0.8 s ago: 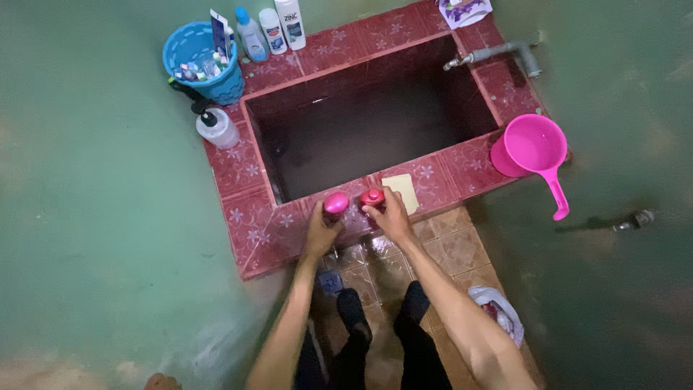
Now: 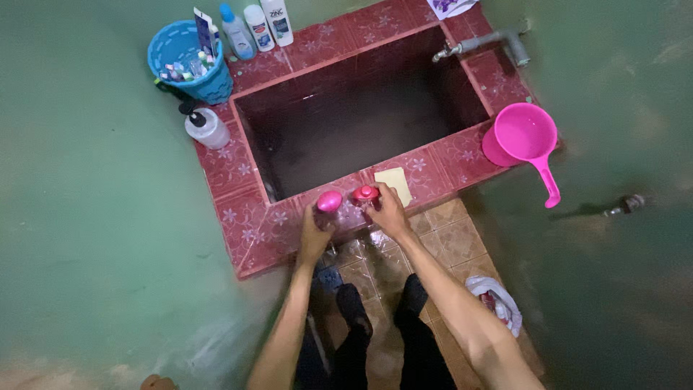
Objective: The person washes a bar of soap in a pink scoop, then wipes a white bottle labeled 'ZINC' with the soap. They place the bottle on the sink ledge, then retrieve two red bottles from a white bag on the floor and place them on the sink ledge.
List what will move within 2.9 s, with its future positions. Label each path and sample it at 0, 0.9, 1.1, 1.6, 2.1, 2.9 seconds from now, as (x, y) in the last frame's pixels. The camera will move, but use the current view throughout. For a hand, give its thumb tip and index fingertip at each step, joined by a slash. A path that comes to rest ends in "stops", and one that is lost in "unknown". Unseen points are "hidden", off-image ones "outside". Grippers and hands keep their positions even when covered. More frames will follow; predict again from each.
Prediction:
pale yellow cloth: (394, 184) (394, 184) (395, 190) (403, 194) (477, 233) (503, 307)
left hand: (337, 224)/(324, 200) (374, 243)/(370, 235) (386, 238)/(383, 230) (404, 233)/(397, 224) (453, 231)/(436, 206) (458, 254)/(452, 237)
right hand: (366, 208)/(372, 186) (398, 183)/(401, 163) (394, 185)/(396, 169) (403, 187)/(407, 182) (465, 215)/(464, 208) (477, 245)/(484, 228)

